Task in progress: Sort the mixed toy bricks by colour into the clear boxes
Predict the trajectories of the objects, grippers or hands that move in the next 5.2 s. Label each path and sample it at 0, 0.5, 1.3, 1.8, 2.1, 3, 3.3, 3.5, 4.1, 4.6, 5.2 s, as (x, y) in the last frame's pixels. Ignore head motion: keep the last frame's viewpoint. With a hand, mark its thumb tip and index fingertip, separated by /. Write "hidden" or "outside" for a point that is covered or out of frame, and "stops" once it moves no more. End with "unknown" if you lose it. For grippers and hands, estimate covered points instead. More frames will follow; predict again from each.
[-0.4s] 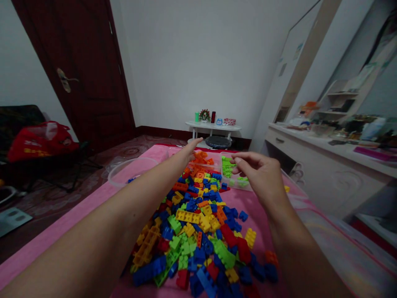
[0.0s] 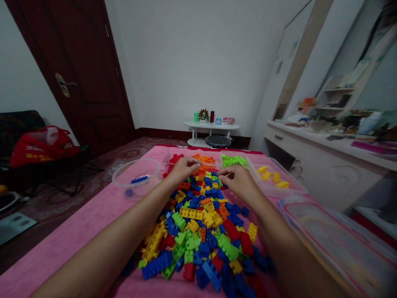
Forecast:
handful of blue bricks: hidden hidden hidden (197, 177) (194, 180) (193, 180) (197, 184) (200, 185) (165, 156) (151, 169) (138, 182)
left hand: (203, 167)/(203, 165) (199, 189)/(202, 186) (195, 208)/(202, 199) (203, 171)/(207, 174) (199, 169)/(205, 175) (199, 169)/(202, 173) (201, 168)/(207, 176) (203, 169)/(210, 178) (171, 143)/(179, 150) (168, 167)/(163, 167) (194, 191)/(201, 187)
right hand: (222, 177)/(217, 176) (216, 215)/(206, 197) (218, 203)/(208, 193) (217, 173)/(214, 171) (218, 189)/(216, 185) (214, 194)/(210, 192) (217, 177)/(213, 176) (201, 184)/(198, 177) (215, 166)/(214, 161) (232, 195)/(230, 192) (234, 219)/(220, 200)

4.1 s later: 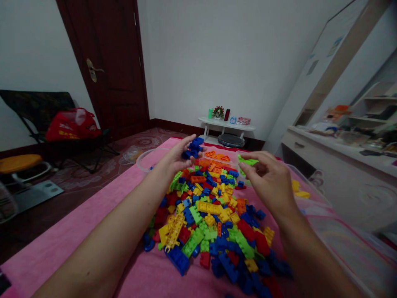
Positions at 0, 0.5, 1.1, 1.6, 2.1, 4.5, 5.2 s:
handful of blue bricks: (194, 148) (176, 160) (160, 170) stops
handful of blue bricks: hidden hidden hidden hidden hidden (190, 148) (165, 174)
left hand: (197, 136)/(202, 143) (188, 159)/(182, 158) (211, 186)/(218, 184) (220, 179)/(222, 177) unknown
right hand: (243, 164)/(241, 159) (252, 197)/(249, 193) (250, 220)/(236, 199) (244, 197)/(237, 188) (236, 184)/(236, 175) (236, 170)/(233, 169) (239, 191)/(228, 180)

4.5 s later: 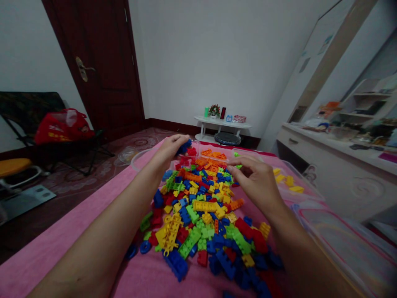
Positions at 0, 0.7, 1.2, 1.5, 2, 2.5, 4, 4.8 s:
handful of blue bricks: (185, 147) (159, 173) stops
left hand: (190, 137)/(190, 141) (204, 164)/(203, 161) (220, 187)/(224, 188) (220, 189)/(223, 191) (219, 191)/(222, 193) (219, 191)/(222, 195) (220, 172)/(224, 172) (218, 163)/(218, 165)
right hand: (231, 167)/(228, 167) (235, 188)/(224, 178) (239, 189)/(234, 183) (235, 185)/(228, 177) (232, 187)/(227, 180) (229, 186)/(224, 180) (237, 187)/(228, 179) (225, 172)/(223, 164)

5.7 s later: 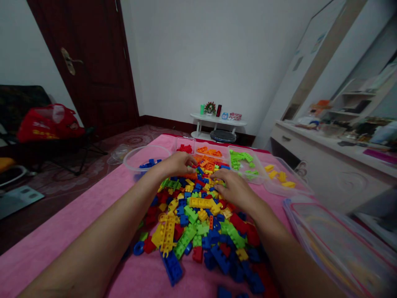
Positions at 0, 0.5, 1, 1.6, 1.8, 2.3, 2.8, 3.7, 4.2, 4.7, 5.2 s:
long yellow brick: (200, 203) (210, 190) (229, 172) (226, 181) (228, 176) (255, 163) (275, 175) stops
yellow chassis brick: (167, 233) (167, 233) (167, 233) (167, 233) (167, 233) (167, 233) (167, 233) (167, 233) (159, 231) (225, 194) (230, 196)
left hand: (193, 171)/(196, 165) (193, 176)/(196, 175) (209, 182)/(206, 183) (207, 202)/(214, 197) (210, 201)/(215, 194) (213, 207)/(216, 194) (214, 208)/(216, 194) (210, 200)/(217, 190) (208, 176)/(213, 173) (208, 178)/(213, 176) (198, 194)/(201, 195)
right hand: (216, 185)/(210, 177) (210, 196)/(209, 189) (224, 173)/(225, 175) (219, 190)/(224, 189) (219, 178)/(227, 184) (266, 157)/(260, 159) unknown

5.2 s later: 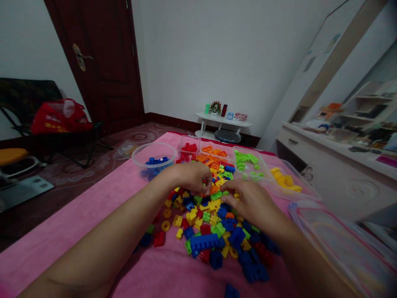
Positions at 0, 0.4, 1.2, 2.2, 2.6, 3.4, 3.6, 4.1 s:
yellow chassis brick: (236, 196) (218, 201) hidden (293, 179) stops
left hand: (205, 193)/(207, 194) (211, 181)/(215, 180) (230, 197)/(230, 197) stops
right hand: (222, 200)/(218, 192) (204, 199)/(203, 201) (236, 188)/(240, 190) (283, 156)/(285, 157) (248, 189)/(243, 184) (243, 176)/(241, 176) (243, 171)/(242, 174) (250, 164)/(248, 166)

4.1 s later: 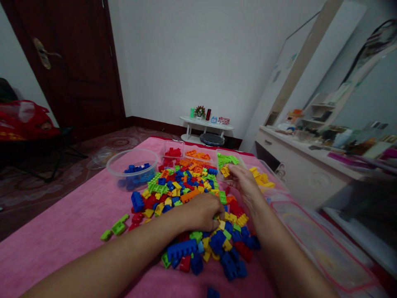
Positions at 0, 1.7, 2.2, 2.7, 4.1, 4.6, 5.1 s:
handful of small yellow bricks: (226, 171) (234, 174) (257, 176) stops
long orange brick: (190, 195) (190, 195) (204, 200) (218, 205) (191, 203) (191, 203) (195, 207)
left hand: (216, 223)/(224, 220) (199, 175)/(205, 173) (202, 185)/(208, 183) (201, 182)/(205, 180) (201, 188)/(201, 181) (194, 181)/(202, 178) (195, 198)/(202, 188)
right hand: (228, 166)/(226, 168) (234, 168)/(235, 166) (244, 167)/(244, 166) (218, 203)/(219, 203) (214, 181)/(214, 183) (196, 202)/(193, 192) (201, 202)/(203, 203)

